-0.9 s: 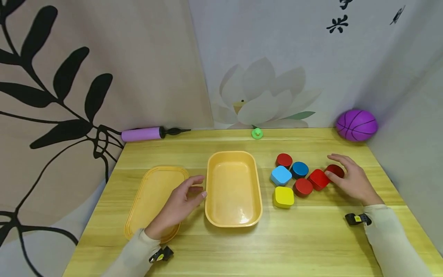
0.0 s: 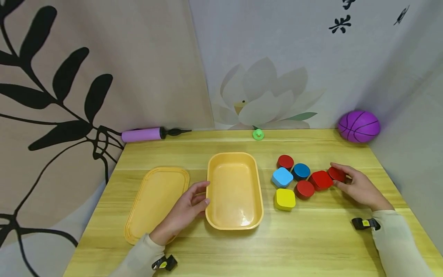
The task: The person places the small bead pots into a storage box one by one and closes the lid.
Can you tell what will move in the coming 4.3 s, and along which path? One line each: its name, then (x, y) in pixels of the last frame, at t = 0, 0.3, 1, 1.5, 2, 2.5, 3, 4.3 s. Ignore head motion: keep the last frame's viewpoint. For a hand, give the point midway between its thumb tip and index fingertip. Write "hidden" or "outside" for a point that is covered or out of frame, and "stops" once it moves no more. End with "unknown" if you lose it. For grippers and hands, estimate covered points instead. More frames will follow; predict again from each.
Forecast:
red round bead pot: (336, 175) (337, 172) (327, 165) (307, 166) (279, 172) (248, 186) (228, 206) (220, 214)
right hand: (326, 172) (328, 171) (319, 163) (298, 164) (270, 172) (240, 186) (220, 208) (226, 205)

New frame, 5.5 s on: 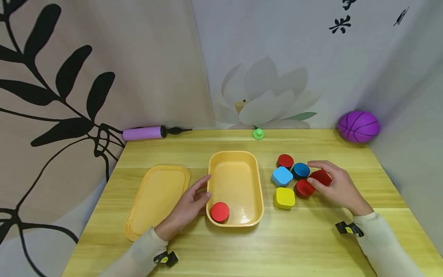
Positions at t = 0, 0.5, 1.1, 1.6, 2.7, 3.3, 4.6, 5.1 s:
red square bead pot: (320, 178) (321, 179) (321, 178) (324, 172) (275, 171) (246, 193) (238, 211) (238, 210)
right hand: (304, 172) (314, 175) (314, 176) (318, 171) (268, 171) (240, 193) (231, 209) (245, 183)

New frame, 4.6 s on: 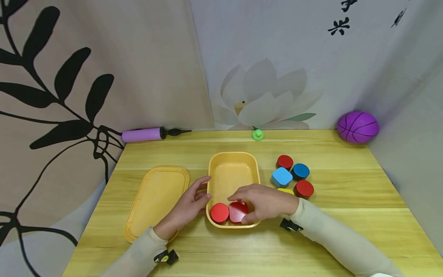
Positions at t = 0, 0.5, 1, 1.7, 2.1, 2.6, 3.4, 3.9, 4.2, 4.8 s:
blue round bead pot: (300, 172) (300, 172) (300, 172) (300, 172) (300, 172) (302, 170) (283, 162) (255, 167) (239, 175) (223, 191)
right hand: (231, 210) (245, 184) (272, 168) (295, 165) (293, 168) (296, 166) (277, 159) (249, 166) (232, 174) (217, 192)

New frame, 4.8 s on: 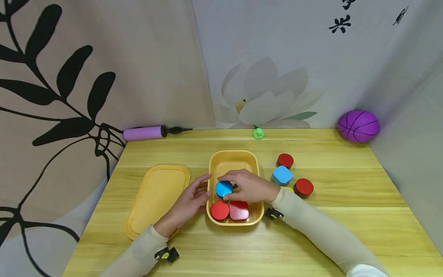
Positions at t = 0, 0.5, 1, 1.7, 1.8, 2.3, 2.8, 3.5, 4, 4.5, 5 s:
red round bead pot: (303, 188) (303, 188) (303, 188) (303, 188) (303, 188) (303, 188) (303, 188) (303, 187) (306, 176) (286, 171) (261, 171)
right hand: (217, 190) (214, 193) (215, 189) (244, 165) (251, 163) (285, 163) (295, 175) (296, 186) (298, 175) (278, 168) (253, 171)

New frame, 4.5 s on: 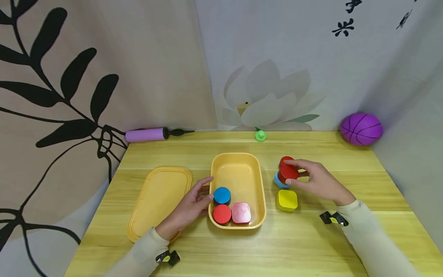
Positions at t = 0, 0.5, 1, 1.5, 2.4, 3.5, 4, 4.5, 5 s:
red round bead pot: (289, 174) (263, 174) (244, 185) (240, 196) stops
right hand: (281, 171) (256, 173) (236, 185) (231, 197) (234, 187) (273, 153) (283, 160) stops

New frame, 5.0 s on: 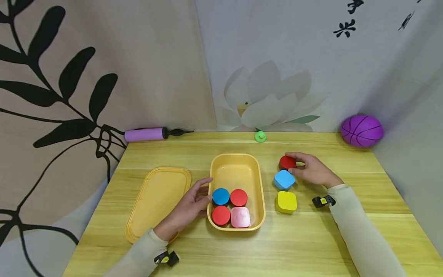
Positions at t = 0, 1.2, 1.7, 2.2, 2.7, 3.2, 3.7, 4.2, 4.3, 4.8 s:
red round bead pot: (287, 163) (251, 160) (230, 166) (224, 177) stops
right hand: (283, 161) (248, 159) (226, 165) (219, 177) (220, 180) (221, 179) (237, 167) (268, 165) (272, 167) (280, 177)

